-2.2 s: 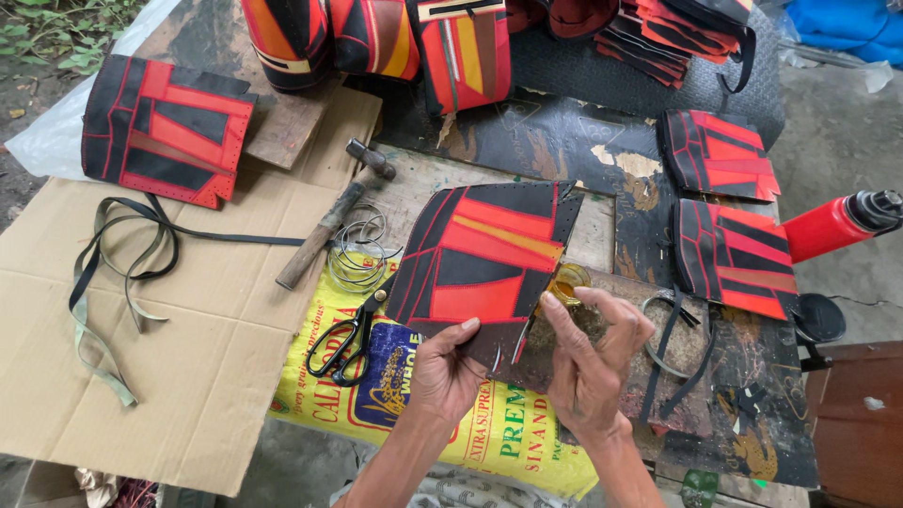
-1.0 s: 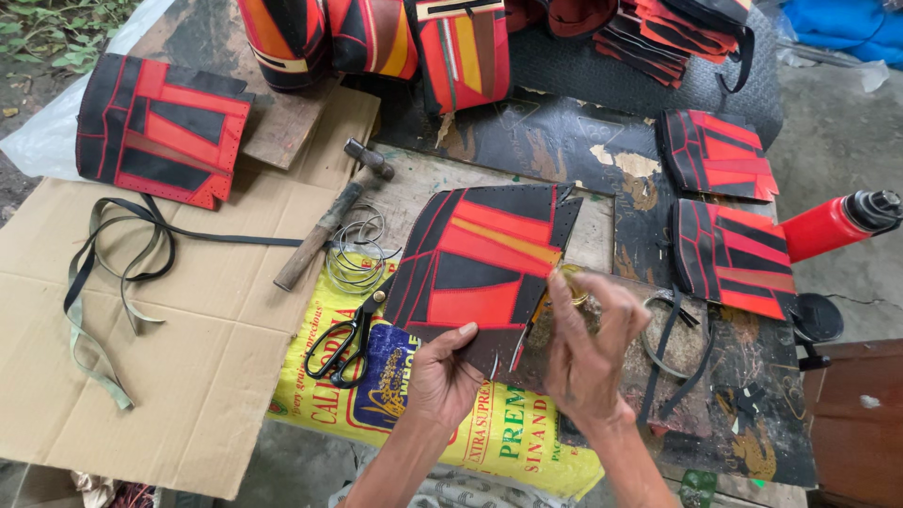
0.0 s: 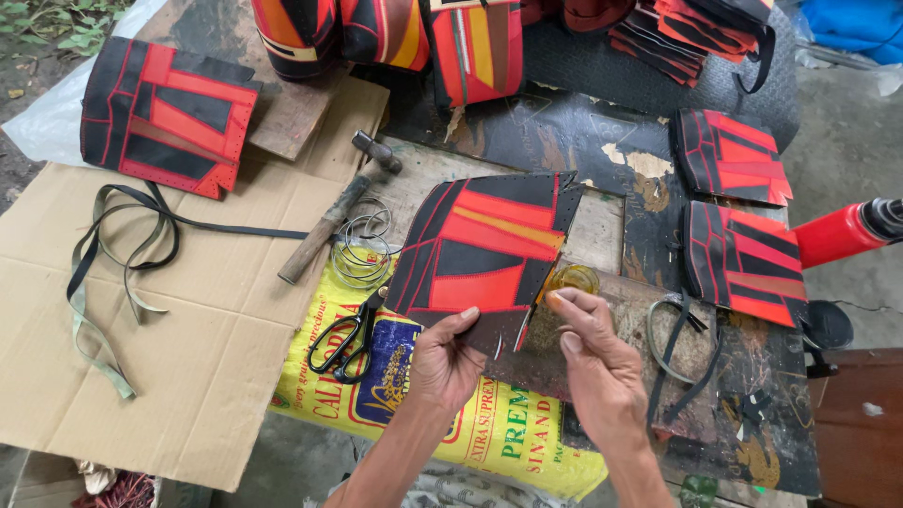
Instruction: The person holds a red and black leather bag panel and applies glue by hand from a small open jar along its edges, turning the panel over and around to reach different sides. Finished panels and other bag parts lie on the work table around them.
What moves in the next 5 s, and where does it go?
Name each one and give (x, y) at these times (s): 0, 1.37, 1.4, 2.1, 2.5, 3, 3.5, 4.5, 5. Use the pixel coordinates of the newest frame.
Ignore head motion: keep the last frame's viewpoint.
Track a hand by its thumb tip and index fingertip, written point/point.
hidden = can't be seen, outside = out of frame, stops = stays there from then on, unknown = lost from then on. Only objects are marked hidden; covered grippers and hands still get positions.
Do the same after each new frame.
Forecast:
red and black leather bag panel with orange stripe: (483, 254) (477, 253) (477, 254) (473, 255) (473, 259) (481, 265) (422, 266) (441, 254) (472, 212)
left hand: (464, 311)/(474, 307) (466, 310)/(480, 306) (466, 309)/(479, 307) (463, 311)/(477, 306) (464, 314)/(475, 300) (465, 327)/(477, 307) (436, 337)/(410, 301) (464, 318)/(440, 287) (498, 280)/(470, 250)
right hand: (568, 343)/(559, 307) (562, 359)/(534, 343) (561, 361)/(533, 344) (560, 363)/(526, 355) (554, 360)/(528, 340) (577, 316)/(561, 287) (620, 327)/(581, 296) (631, 303)/(601, 301) (530, 304)/(597, 257)

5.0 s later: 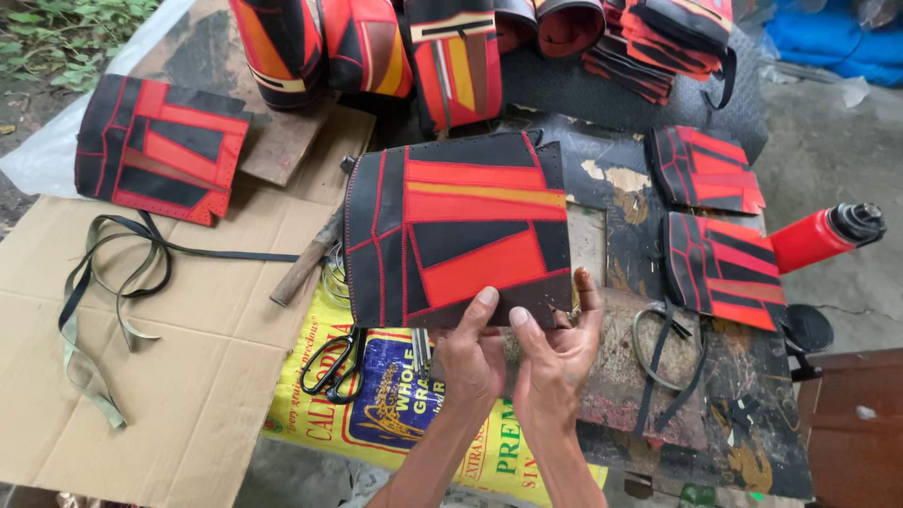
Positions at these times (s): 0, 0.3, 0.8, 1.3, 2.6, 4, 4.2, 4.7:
red and black leather bag panel with orange stripe: (459, 230) (498, 224) (522, 288) (516, 231) (442, 307) (447, 298) (449, 293) (448, 286)
left hand: (486, 296)/(459, 267) (543, 463)/(578, 390) (370, 285)/(348, 262) (489, 306)/(510, 272) (424, 388)/(416, 352) (430, 380)/(421, 337) (430, 377)/(421, 333) (433, 371)/(424, 330)
right hand: (518, 318)/(581, 270) (546, 258)/(609, 184) (609, 326)/(659, 243) (561, 282)/(626, 251) (595, 328)/(599, 295) (604, 341)/(588, 310) (601, 360)/(574, 331) (603, 351)/(568, 343)

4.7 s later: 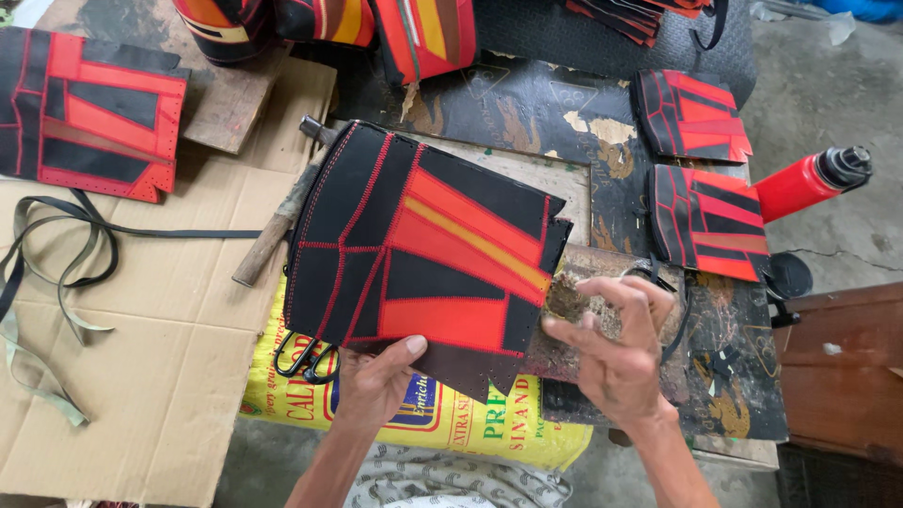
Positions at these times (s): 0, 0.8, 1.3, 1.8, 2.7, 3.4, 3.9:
red and black leather bag panel with orange stripe: (426, 254) (417, 235) (422, 235) (430, 234) (431, 230) (429, 239) (429, 237)
left hand: (415, 343)/(403, 301) (417, 325)/(401, 285) (422, 324)/(402, 283) (426, 325)/(407, 284) (427, 313)/(422, 278) (425, 307)/(422, 274) (424, 304)/(421, 270)
right hand: (588, 314)/(552, 307) (572, 299)/(555, 283) (563, 315)/(545, 293) (563, 321)/(548, 298) (555, 347)/(534, 327) (556, 357)/(522, 355) (556, 362)/(531, 335)

